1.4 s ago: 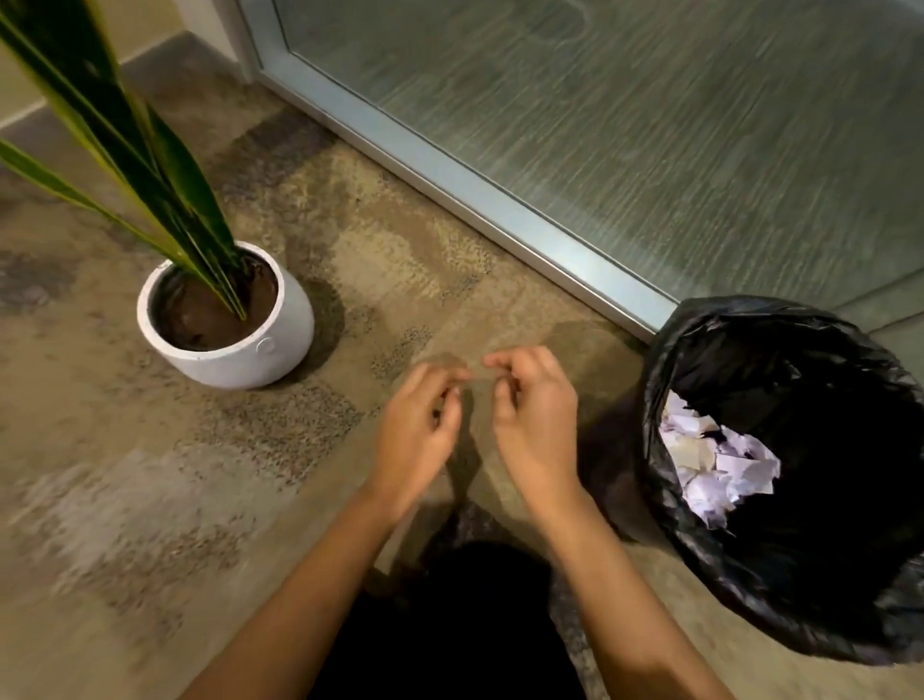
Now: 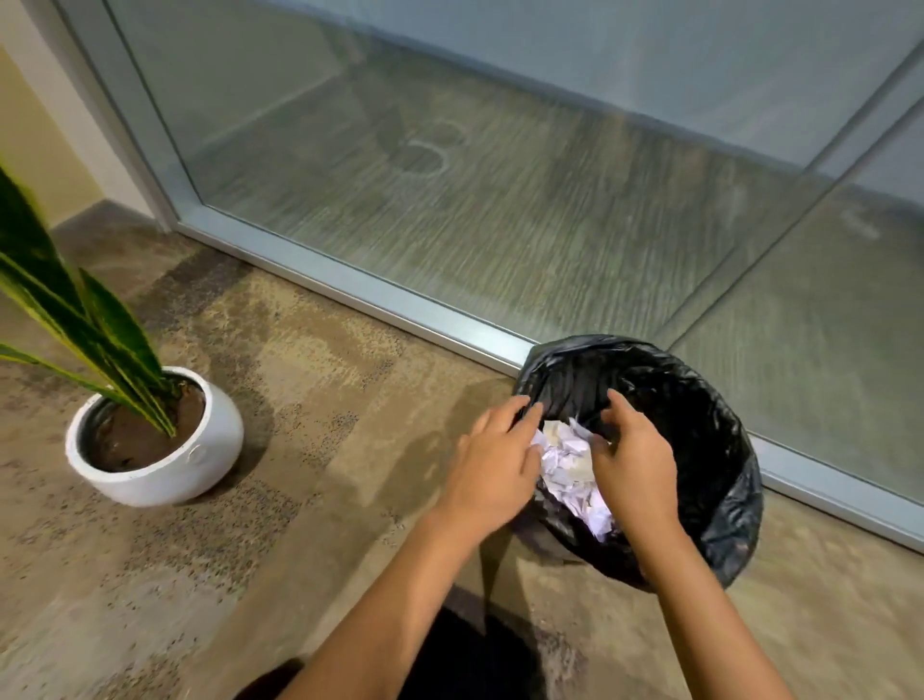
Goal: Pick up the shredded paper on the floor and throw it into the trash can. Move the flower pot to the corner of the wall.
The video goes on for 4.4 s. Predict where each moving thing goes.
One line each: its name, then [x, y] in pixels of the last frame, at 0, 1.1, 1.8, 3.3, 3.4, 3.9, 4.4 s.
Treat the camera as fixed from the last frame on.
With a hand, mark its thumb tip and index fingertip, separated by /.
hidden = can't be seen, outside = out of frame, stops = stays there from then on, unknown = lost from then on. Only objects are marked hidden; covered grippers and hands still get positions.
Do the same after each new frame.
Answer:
snake plant in white pot: [153, 433] [153, 433] [153, 433] [153, 433] [153, 433] [160, 423] [120, 383]
left hand: [542, 443]/[543, 400] [129, 484]/[125, 453] [117, 478]/[131, 451] [139, 499]/[119, 446] [130, 497]/[116, 443] [86, 483]/[115, 467] [23, 428]/[61, 419]
right hand: [598, 437]/[608, 399] [244, 466]/[195, 429] [161, 458]/[154, 430] [189, 459]/[161, 419] [200, 463]/[165, 419] [226, 432]/[207, 422] [185, 388]/[170, 383]

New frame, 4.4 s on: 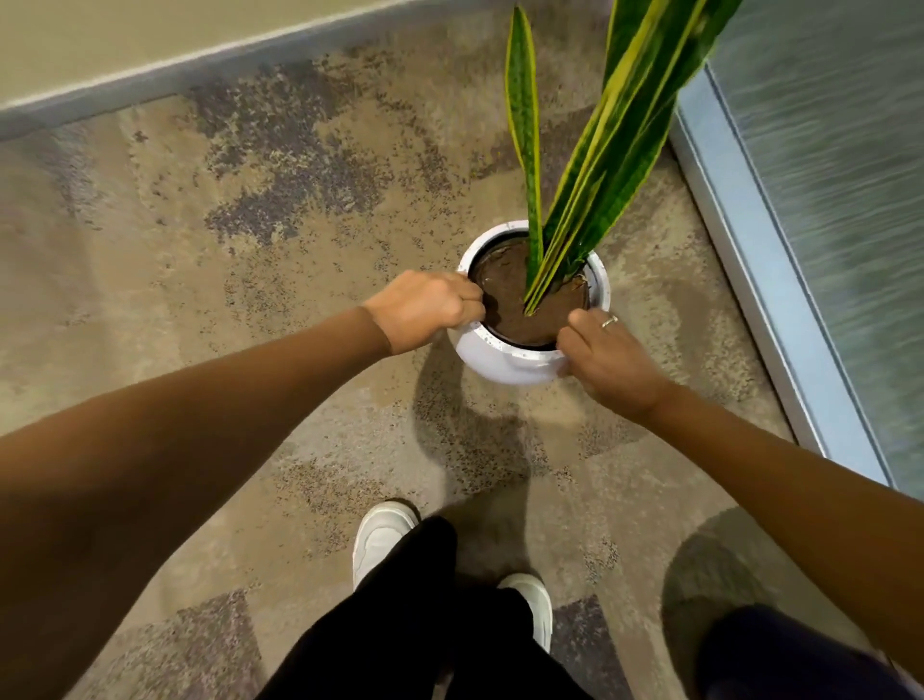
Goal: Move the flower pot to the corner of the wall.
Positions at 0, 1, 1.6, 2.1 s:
snake plant in white pot: [531, 299] outside outside outside
left hand: [449, 301]/[474, 306] outside outside outside
right hand: [579, 351]/[579, 349] [700, 15]/outside [638, 29]/[626, 2] [629, 30]/[620, 13]

